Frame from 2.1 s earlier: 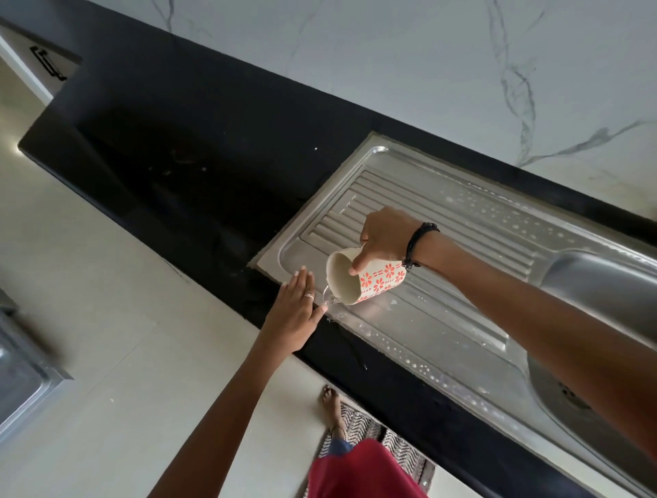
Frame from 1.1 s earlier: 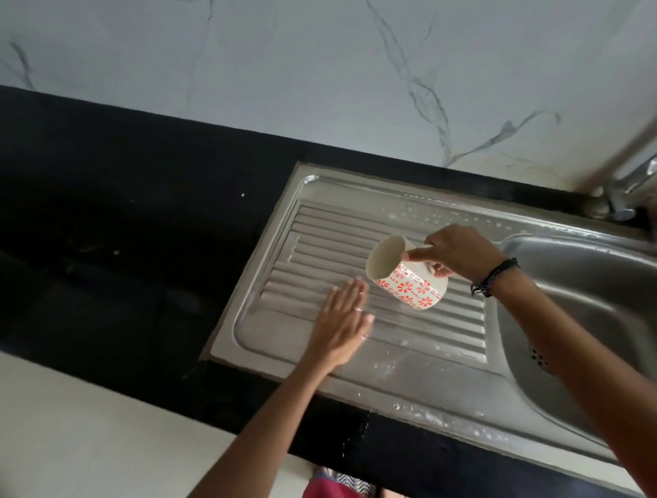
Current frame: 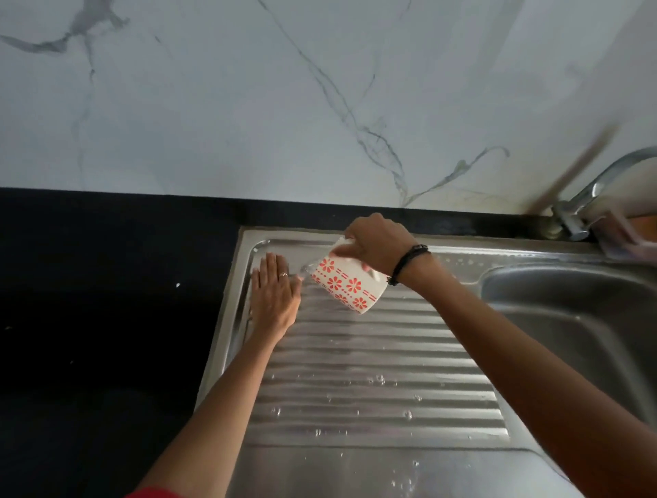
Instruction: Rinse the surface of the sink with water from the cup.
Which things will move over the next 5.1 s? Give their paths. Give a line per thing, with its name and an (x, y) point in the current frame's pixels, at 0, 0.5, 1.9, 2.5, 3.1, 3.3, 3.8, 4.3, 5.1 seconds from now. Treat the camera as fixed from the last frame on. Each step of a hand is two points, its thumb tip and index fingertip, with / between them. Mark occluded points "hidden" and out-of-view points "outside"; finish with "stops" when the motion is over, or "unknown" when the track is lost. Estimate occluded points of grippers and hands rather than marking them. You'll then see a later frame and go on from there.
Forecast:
white mug with red flower pattern: (349, 278) (373, 261) (428, 267) (456, 296) (513, 315) (550, 326) (623, 324) (505, 330) (558, 345)
left hand: (297, 274)/(277, 256) (311, 243)/(278, 229) (301, 256)/(271, 236) (308, 260)/(282, 236) (324, 255)/(292, 248) (377, 257)/(345, 245) (448, 278)/(438, 256) (284, 292)/(257, 282) (391, 313)/(362, 291)
right hand: (330, 245)/(348, 246) (367, 231)/(383, 244) (444, 254)/(444, 264) (472, 282)/(472, 290) (531, 304)/(528, 305) (567, 316)/(563, 312) (640, 315)/(637, 308) (522, 320)/(517, 318) (570, 327)/(565, 328)

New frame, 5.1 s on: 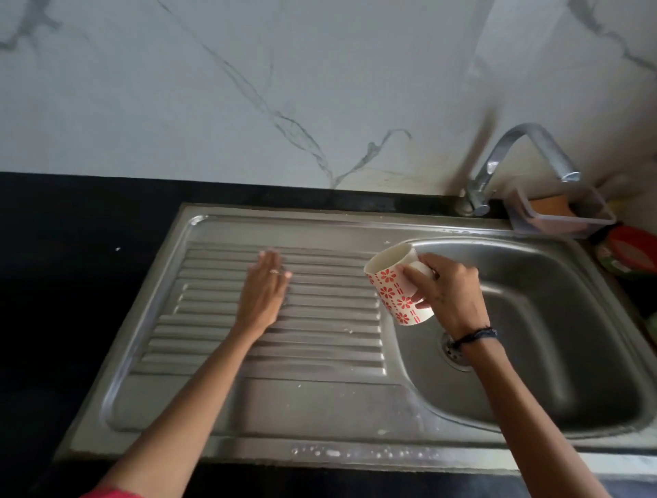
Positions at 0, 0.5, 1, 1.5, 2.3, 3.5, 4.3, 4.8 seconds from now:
white mug with red flower pattern: (399, 284) (282, 295) (391, 295) (416, 310) (345, 385) (488, 353) (585, 276) (530, 257)
chrome tap handle: (477, 202) (477, 202) (477, 202) (477, 202) (477, 202) (477, 202) (483, 190) (454, 211)
left hand: (288, 270)/(274, 256) (216, 304)/(196, 290) (322, 317)/(307, 297) (231, 332)/(208, 318) (202, 381)/(189, 346) (466, 443)/(465, 399) (530, 188)/(502, 183) (479, 202)/(477, 210)
right hand: (405, 268)/(408, 271) (250, 278)/(257, 266) (373, 278)/(372, 267) (418, 290)/(422, 293) (329, 374)/(319, 354) (505, 333)/(501, 337) (605, 262)/(599, 255) (552, 251)/(540, 242)

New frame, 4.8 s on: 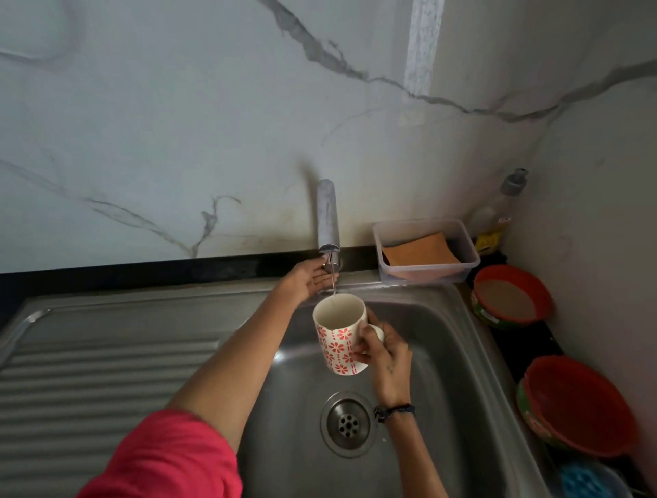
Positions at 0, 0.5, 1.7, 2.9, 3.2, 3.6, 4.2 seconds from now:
white mug with red flower pattern: (342, 334) (342, 322) (343, 322) (339, 317) stops
right hand: (362, 325)/(358, 311) (363, 319)/(359, 324) (358, 320)/(358, 309) (355, 327)/(353, 310) (354, 328)/(354, 311) (354, 327)/(355, 308) (353, 325)/(353, 303)

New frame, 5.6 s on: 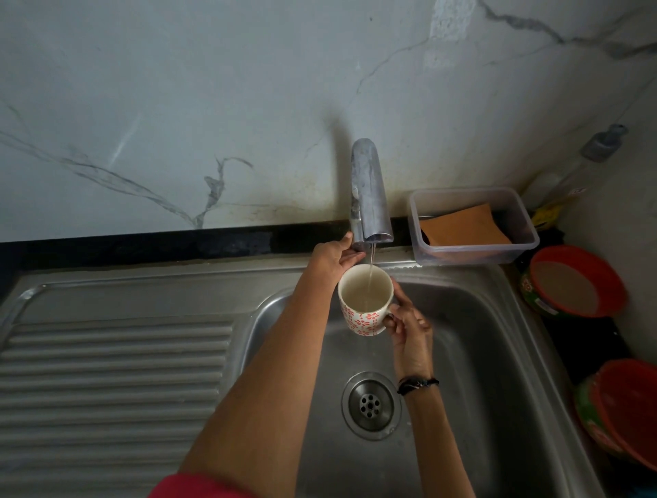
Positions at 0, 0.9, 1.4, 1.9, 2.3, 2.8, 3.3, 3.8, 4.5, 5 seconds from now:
white mug with red flower pattern: (365, 300) (371, 309) (371, 313) (372, 316) (380, 333) (283, 369) (165, 371) (195, 404) outside outside
chrome tap handle: (358, 243) (357, 243) (358, 244) (357, 231) (357, 220) (358, 237) stops
left hand: (357, 246)/(353, 246) (357, 244)/(352, 245) (357, 245)/(354, 245) (353, 233)/(353, 238) (365, 232)/(361, 234) (173, 347)/(171, 322) (132, 380)/(129, 350) (112, 415)/(125, 384) outside/(118, 470) outside
right hand: (388, 308)/(387, 286) (393, 316)/(393, 293) (393, 321)/(394, 298) (395, 320)/(393, 302) (404, 335)/(405, 310) (278, 355)/(282, 326) (142, 366)/(150, 338) (182, 396)/(184, 359) outside outside

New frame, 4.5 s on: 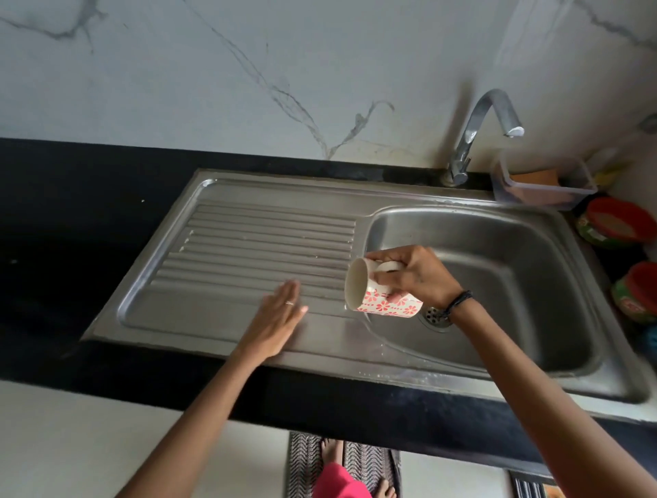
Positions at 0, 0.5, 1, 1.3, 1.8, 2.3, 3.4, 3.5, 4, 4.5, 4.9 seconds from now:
white mug with red flower pattern: (381, 289) (356, 329) (392, 325) (418, 340) (480, 294) (467, 234) (468, 214) (470, 212) (467, 214) (466, 212) (457, 215)
chrome tap handle: (459, 173) (459, 173) (459, 173) (459, 173) (459, 173) (462, 155) (450, 182) stops
left hand: (307, 304)/(293, 280) (320, 354)/(315, 346) (331, 363)/(331, 332) (401, 366)/(401, 345) (410, 281)/(411, 277) (486, 161)/(468, 170) (454, 174)/(457, 173) (455, 174)/(457, 174) (454, 173)/(457, 173) (452, 174)/(449, 176) (454, 174)/(456, 170)
right hand: (374, 280)/(365, 260) (335, 327)/(335, 317) (380, 325)/(375, 306) (400, 341)/(398, 325) (475, 280)/(470, 267) (482, 229)/(490, 238) (467, 224)/(473, 212) (473, 219)/(475, 211) (466, 225)/(478, 209) (476, 214)/(468, 217) (460, 221)/(462, 216)

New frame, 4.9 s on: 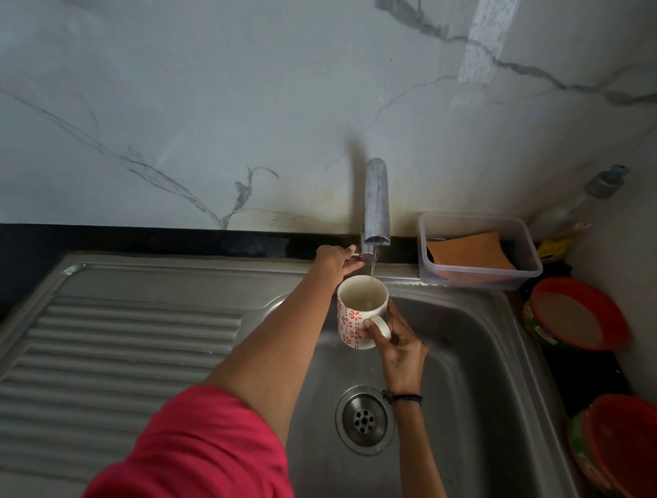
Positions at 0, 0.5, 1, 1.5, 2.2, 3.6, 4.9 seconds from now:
white mug with red flower pattern: (362, 311) (362, 318) (362, 320) (360, 318) (371, 312) (368, 318) (314, 300)
chrome tap handle: (364, 256) (363, 254) (364, 255) (364, 255) (365, 256) (364, 251) (351, 247)
left hand: (359, 253)/(359, 250) (358, 252)/(357, 254) (357, 252)/(360, 253) (356, 252)/(354, 252) (356, 246)/(350, 265) (364, 236)/(348, 248) (284, 301)/(275, 270)
right hand: (364, 322)/(370, 310) (365, 330)/(366, 329) (365, 330)/(368, 334) (363, 328)/(365, 319) (373, 322)/(376, 314) (372, 325)/(379, 309) (310, 276)/(316, 280)

